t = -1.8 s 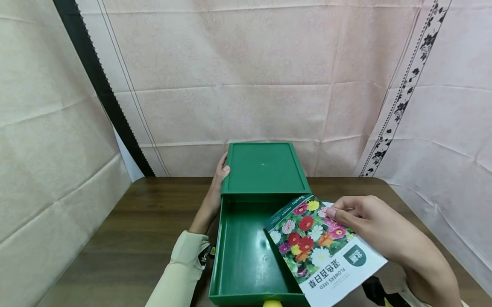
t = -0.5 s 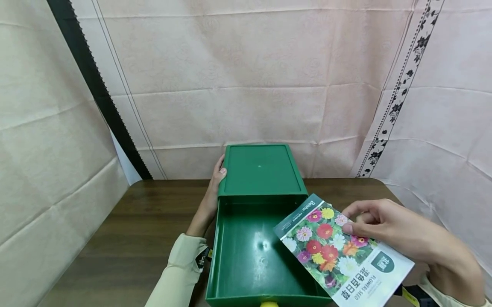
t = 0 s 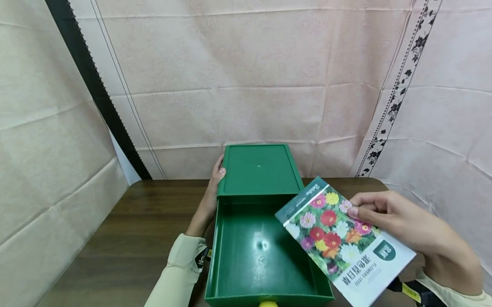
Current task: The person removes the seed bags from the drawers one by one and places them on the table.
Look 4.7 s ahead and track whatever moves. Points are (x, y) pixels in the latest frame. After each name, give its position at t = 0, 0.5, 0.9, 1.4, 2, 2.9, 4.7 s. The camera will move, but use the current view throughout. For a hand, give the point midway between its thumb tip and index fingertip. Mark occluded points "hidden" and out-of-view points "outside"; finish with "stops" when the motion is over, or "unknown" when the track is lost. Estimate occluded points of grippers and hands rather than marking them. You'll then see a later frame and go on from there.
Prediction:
flower seed bag: (342, 238) (335, 206) (336, 194) (333, 200) (327, 210) (327, 225) (325, 225)
right hand: (346, 213) (344, 193) (346, 187) (345, 194) (335, 206) (334, 222) (285, 296)

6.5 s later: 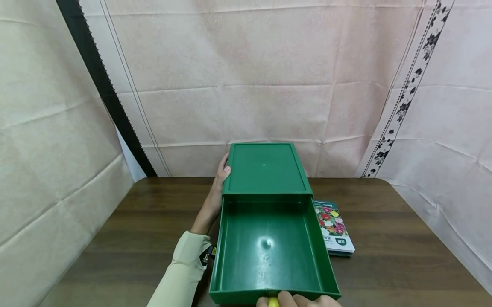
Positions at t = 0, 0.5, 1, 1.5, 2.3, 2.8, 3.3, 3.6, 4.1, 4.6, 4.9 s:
green drawer with yellow knob: (271, 251) (273, 243) (271, 232) (270, 224) (270, 218) (269, 213) (268, 210) (268, 208) stops
right hand: outside outside (262, 296) (264, 274) (262, 249) (260, 236) (261, 227) (261, 224) (261, 218) stops

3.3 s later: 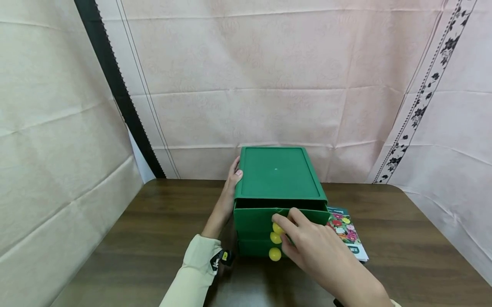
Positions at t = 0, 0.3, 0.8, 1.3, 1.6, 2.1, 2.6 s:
right hand: (275, 233) (275, 230) (274, 223) (278, 223) (276, 222) (276, 218) unknown

